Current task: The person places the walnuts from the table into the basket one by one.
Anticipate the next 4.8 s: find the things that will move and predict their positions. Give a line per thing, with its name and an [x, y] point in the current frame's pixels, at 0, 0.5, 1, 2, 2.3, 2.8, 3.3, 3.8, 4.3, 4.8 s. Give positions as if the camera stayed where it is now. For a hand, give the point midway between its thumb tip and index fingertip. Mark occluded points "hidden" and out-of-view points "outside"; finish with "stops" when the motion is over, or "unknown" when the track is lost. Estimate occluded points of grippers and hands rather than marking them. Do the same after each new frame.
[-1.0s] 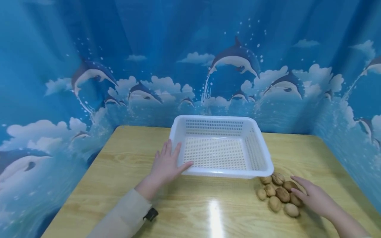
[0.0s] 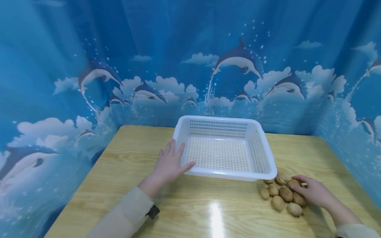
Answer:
brown walnut: [293, 184] [297, 173] [291, 161] [263, 147] [257, 145] [250, 141] [242, 136] [231, 130] [227, 122] [221, 123]
right hand: [291, 181] [294, 171] [289, 159] [261, 145] [256, 144] [249, 140] [241, 135] [230, 129] [226, 121] [219, 122]

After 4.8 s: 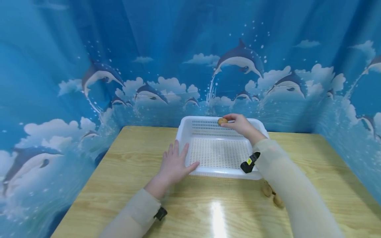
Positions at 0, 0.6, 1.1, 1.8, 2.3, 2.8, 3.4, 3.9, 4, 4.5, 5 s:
brown walnut: [223, 122] [209, 124] [204, 130] [197, 137] [193, 138] stops
right hand: [221, 121] [208, 124] [202, 130] [196, 138] [194, 138] [205, 119] [232, 120] [264, 136] [269, 140] [286, 166] [280, 173]

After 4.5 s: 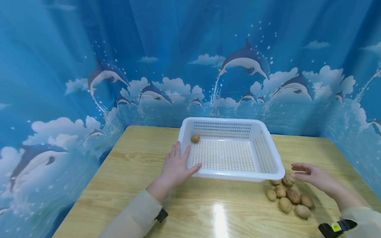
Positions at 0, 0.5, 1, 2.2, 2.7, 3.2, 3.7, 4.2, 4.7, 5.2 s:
ridged tan walnut: [288, 180] [289, 180] [289, 180] [297, 162] [296, 154] [287, 148] [270, 141] [257, 135] [245, 130] [234, 122]
right hand: [291, 170] [285, 177] [285, 177] [297, 161] [297, 153] [287, 145] [269, 139] [257, 132] [244, 128] [233, 120]

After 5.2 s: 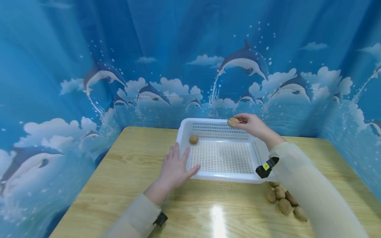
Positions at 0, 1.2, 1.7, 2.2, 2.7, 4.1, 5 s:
ridged tan walnut: [233, 122] [213, 132] [207, 139] stops
right hand: [232, 121] [210, 131] [206, 139] [205, 140] [212, 130] [282, 149] [275, 177]

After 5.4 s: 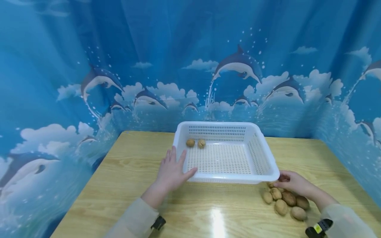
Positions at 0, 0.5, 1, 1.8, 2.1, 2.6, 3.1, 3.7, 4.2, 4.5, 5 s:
light tan walnut: [273, 183] [284, 177] [289, 169] [282, 157] [273, 154] [257, 144] [244, 136] [234, 130] [225, 126] [220, 127] [214, 135]
right hand: [272, 179] [285, 176] [290, 168] [284, 155] [275, 151] [257, 142] [243, 134] [234, 128] [223, 126] [219, 127] [214, 136]

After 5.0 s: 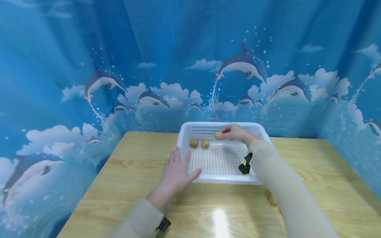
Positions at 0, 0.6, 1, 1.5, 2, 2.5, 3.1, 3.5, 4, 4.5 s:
light tan walnut: [218, 136] [216, 144] stops
right hand: [218, 136] [216, 144] [215, 144] [226, 132] [250, 135] [277, 148] [292, 161] [300, 172] [306, 187] [307, 195]

